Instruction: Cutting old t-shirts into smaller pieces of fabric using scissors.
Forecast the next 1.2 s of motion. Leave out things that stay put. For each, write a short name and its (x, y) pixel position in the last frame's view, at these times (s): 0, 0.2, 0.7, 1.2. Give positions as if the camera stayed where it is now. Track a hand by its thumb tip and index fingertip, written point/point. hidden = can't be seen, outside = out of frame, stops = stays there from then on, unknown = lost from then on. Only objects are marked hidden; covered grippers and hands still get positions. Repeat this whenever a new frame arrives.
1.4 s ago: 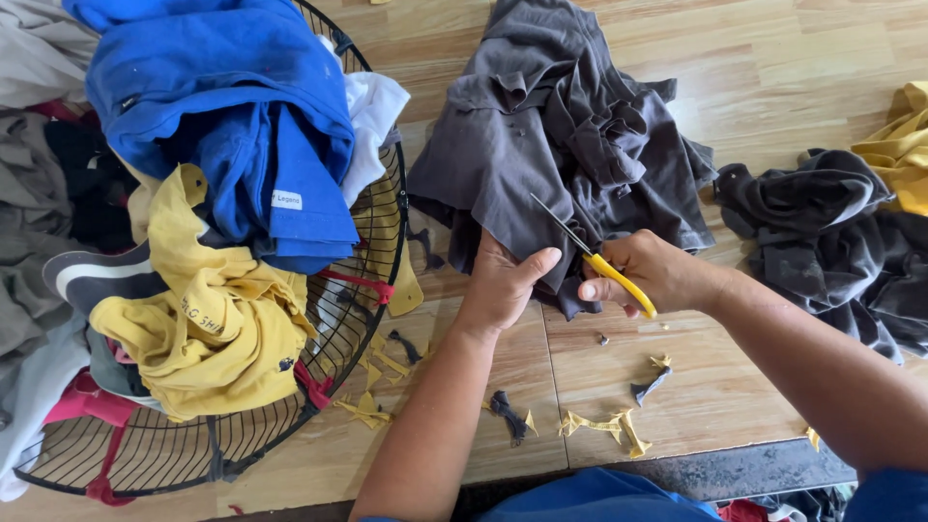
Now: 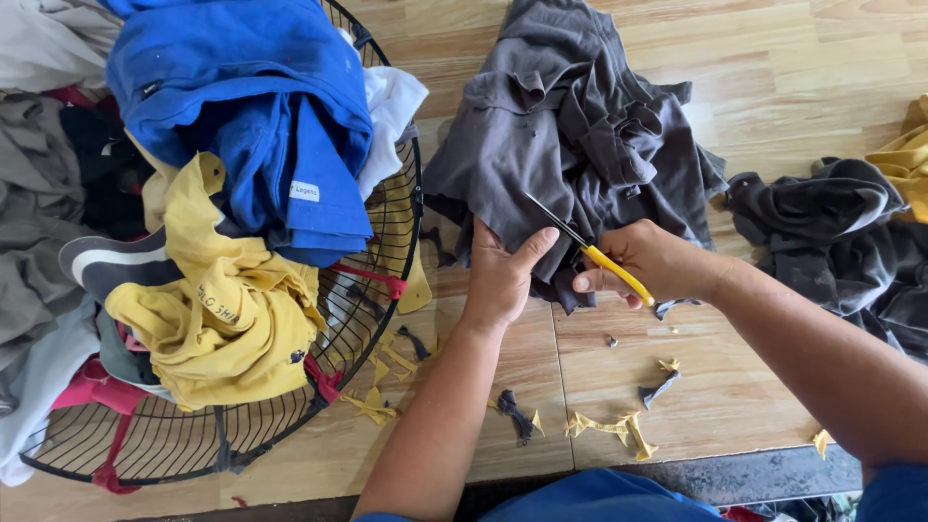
left hand: (564, 231)/(526, 198) (572, 237)/(532, 204) (531, 210)/(516, 204) (545, 225)/(521, 196)

